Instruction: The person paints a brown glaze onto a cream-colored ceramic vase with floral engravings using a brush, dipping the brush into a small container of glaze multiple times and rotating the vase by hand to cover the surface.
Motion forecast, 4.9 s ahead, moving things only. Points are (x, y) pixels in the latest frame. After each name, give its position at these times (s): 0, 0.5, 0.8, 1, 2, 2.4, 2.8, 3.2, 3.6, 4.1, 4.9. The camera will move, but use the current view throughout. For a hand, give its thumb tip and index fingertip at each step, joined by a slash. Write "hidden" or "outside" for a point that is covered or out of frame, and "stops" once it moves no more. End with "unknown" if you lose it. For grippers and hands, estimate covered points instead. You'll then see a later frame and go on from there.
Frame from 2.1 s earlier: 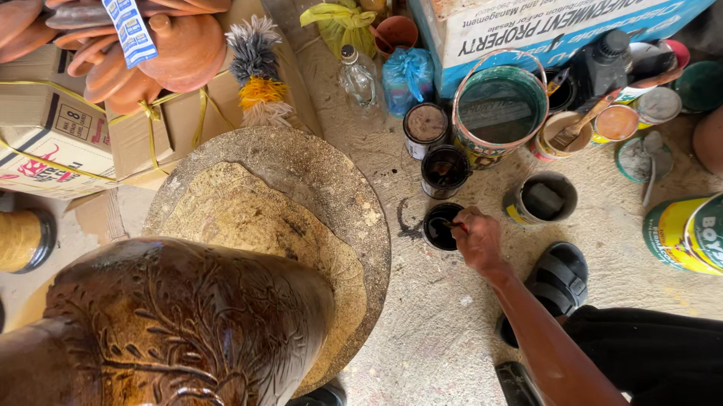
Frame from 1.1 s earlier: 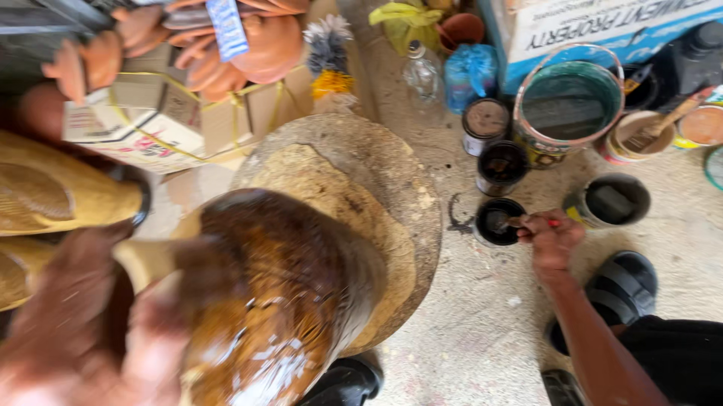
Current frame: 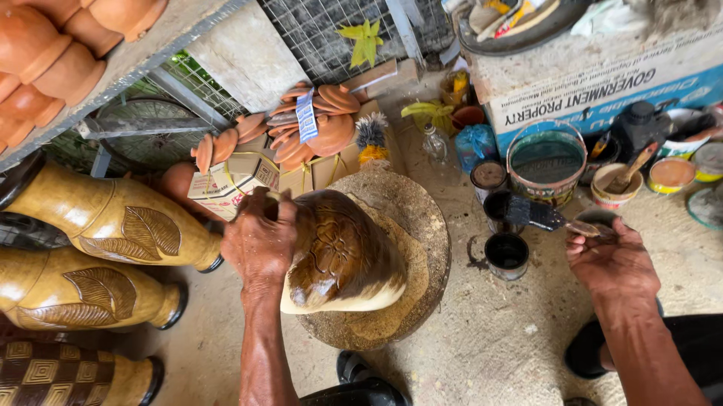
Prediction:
cream and brown vase with floral engravings: (337, 253) (359, 250) (356, 251) (341, 243) (309, 242) (307, 243) (305, 245) (309, 241) (315, 242) stops
paintbrush with red-tipped handle and dark bristles: (567, 223) (547, 233) (540, 237) (539, 240) (429, 273) (408, 270) (446, 280) (442, 263) (450, 263) (449, 271) (440, 290)
left hand: (293, 196)/(272, 190) (315, 203)/(280, 191) (307, 194)/(269, 195) (281, 176)/(255, 199) (241, 182)/(230, 199) (246, 180)/(230, 199) (245, 183)/(229, 192) (243, 178)/(229, 188) (243, 181)/(233, 188) (243, 192)/(229, 196) (253, 190)/(250, 188)
right hand: (624, 220)/(610, 215) (597, 227)/(581, 232) (586, 230)/(572, 239) (571, 236)/(566, 239) (443, 271)/(442, 268) (421, 266)/(417, 266) (458, 280)/(458, 276) (454, 262)/(451, 262) (453, 267)/(446, 271) (453, 272)/(448, 272) (442, 289)/(436, 288)

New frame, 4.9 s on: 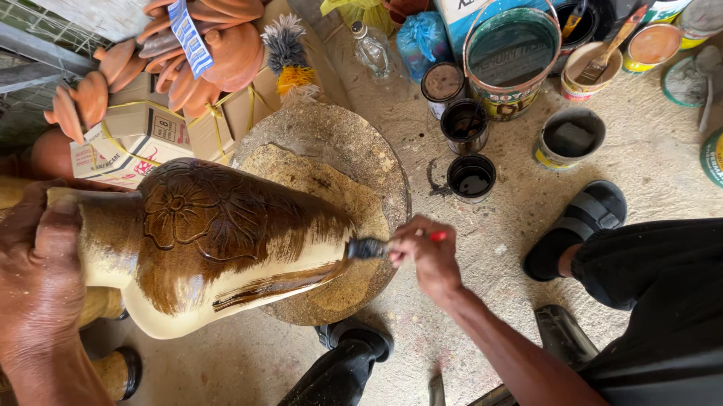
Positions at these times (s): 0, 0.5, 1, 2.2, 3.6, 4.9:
paintbrush with red-tipped handle and dark bristles: (395, 244) (400, 224) (397, 229) (372, 264) (355, 264) (356, 215)
left hand: (65, 201)/(79, 190) (74, 205)/(66, 188) (72, 200)/(55, 183) (78, 190)/(59, 180) (99, 187)/(81, 200) (85, 197)/(65, 202)
right hand: (398, 242)/(391, 243) (398, 224)/(395, 227) (398, 230)/(391, 233) (376, 271)/(368, 275) (362, 259)/(348, 273) (370, 219)/(358, 238)

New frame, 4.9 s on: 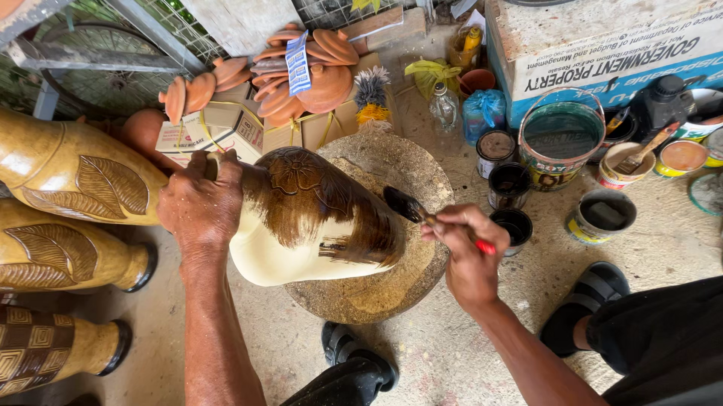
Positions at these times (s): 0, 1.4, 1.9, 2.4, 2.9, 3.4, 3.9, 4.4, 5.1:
cream and brown vase with floral engravings: (311, 217) (329, 216) (339, 217) (353, 216) (363, 214) (358, 217) (343, 215) (337, 215) (336, 218)
paintbrush with red-tipped handle and dark bristles: (433, 222) (442, 206) (438, 224) (448, 228) (511, 215) (497, 219) (399, 289) (393, 293) (453, 213)
left hand: (231, 156)/(209, 157) (266, 145)/(248, 158) (284, 143)/(260, 154) (299, 140)/(273, 149) (310, 142)/(281, 152) (295, 144)/(254, 154) (305, 147)/(272, 134) (302, 143)/(268, 140) (282, 138)/(252, 141)
right hand: (443, 229)/(431, 241) (450, 215)/(440, 212) (448, 226)/(439, 233) (456, 236)/(451, 239) (528, 213)/(527, 209) (514, 216)/(513, 215) (395, 300)/(395, 315) (392, 314)/(392, 335) (467, 228)/(455, 231)

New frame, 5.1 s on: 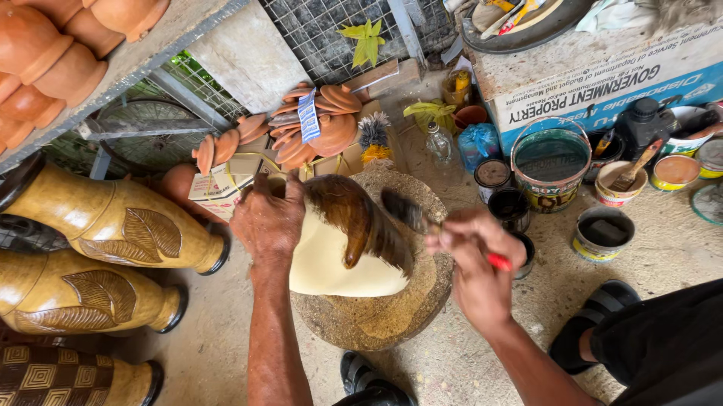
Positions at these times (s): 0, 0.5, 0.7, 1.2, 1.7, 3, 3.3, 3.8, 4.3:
cream and brown vase with floral engravings: (342, 239) (341, 234) (334, 233) (334, 231) (326, 235) (323, 242) (325, 242) stops
paintbrush with red-tipped handle and dark bristles: (437, 229) (433, 220) (389, 310) (397, 309) (413, 300) (415, 276) (424, 271) (431, 253) (431, 276)
left hand: (295, 173)/(271, 177) (286, 167)/(262, 176) (280, 165)/(259, 177) (276, 166)/(256, 178) (265, 172)/(246, 178) (256, 183)/(242, 186) (254, 187)/(240, 188) (256, 184)/(244, 186) (258, 184)/(239, 179)
right hand: (451, 242)/(438, 244) (436, 231)/(430, 236) (403, 304)/(400, 310) (409, 304)/(406, 311) (421, 294)/(420, 300) (415, 285)/(412, 286) (429, 275)/(420, 279) (442, 257)/(429, 261) (435, 276)/(431, 283)

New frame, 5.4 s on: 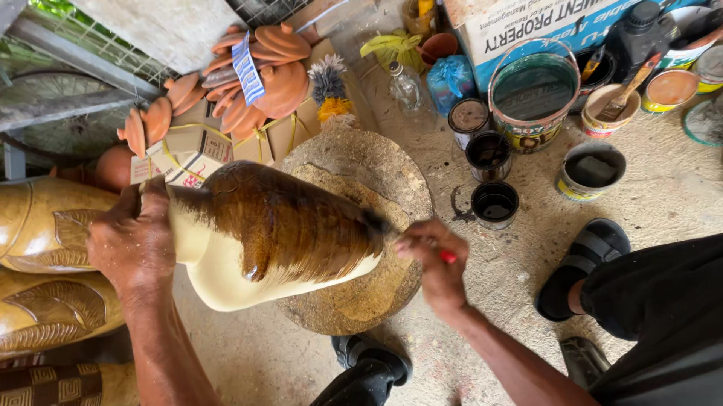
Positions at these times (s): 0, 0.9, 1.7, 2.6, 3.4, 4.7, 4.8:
paintbrush with red-tipped handle and dark bristles: (404, 237) (420, 234) (393, 297) (414, 272) (460, 228) (356, 239) (356, 281)
left hand: (157, 176)/(146, 179) (162, 165)/(153, 178) (154, 158)/(147, 170) (157, 166)/(144, 174) (161, 206)/(147, 185) (160, 180)/(150, 190) (161, 181)/(147, 191)
right hand: (407, 246)/(401, 247) (420, 244)/(414, 248) (399, 296)/(396, 298) (420, 275)/(414, 274) (471, 221)/(472, 223) (360, 241)/(354, 247) (370, 277)/(364, 285)

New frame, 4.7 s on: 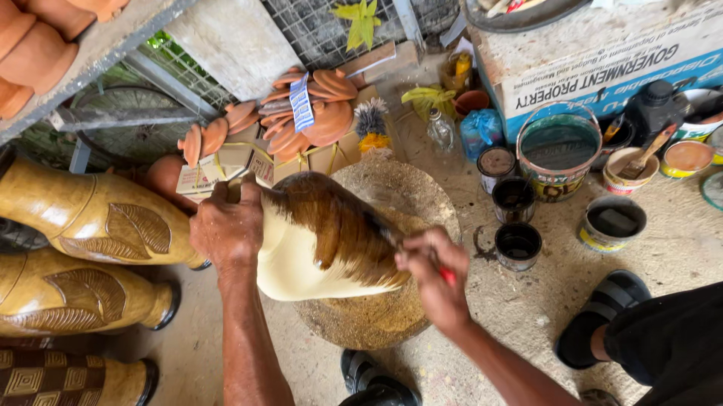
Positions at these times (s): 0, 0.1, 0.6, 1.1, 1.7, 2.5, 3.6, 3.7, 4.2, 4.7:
paintbrush with red-tipped handle and dark bristles: (407, 249) (405, 286) (374, 314) (372, 312) (394, 298) (392, 296) (369, 336) (401, 287) (418, 296) (421, 312)
left hand: (249, 178)/(234, 186) (248, 179)/(231, 187) (249, 178)/(230, 198) (243, 180)/(225, 199) (238, 179)/(220, 196) (240, 183)/(218, 202) (253, 176)/(232, 195) (255, 176)/(233, 195) (251, 167)/(229, 187) (244, 169)/(224, 192)
right hand: (410, 252)/(405, 256) (418, 284)/(413, 289) (385, 306)/(381, 317) (373, 311)/(373, 322) (411, 297)/(408, 304) (391, 307)/(389, 312) (375, 351)/(372, 355) (412, 293)/(406, 299) (427, 300)/(424, 300) (427, 308)/(423, 311)

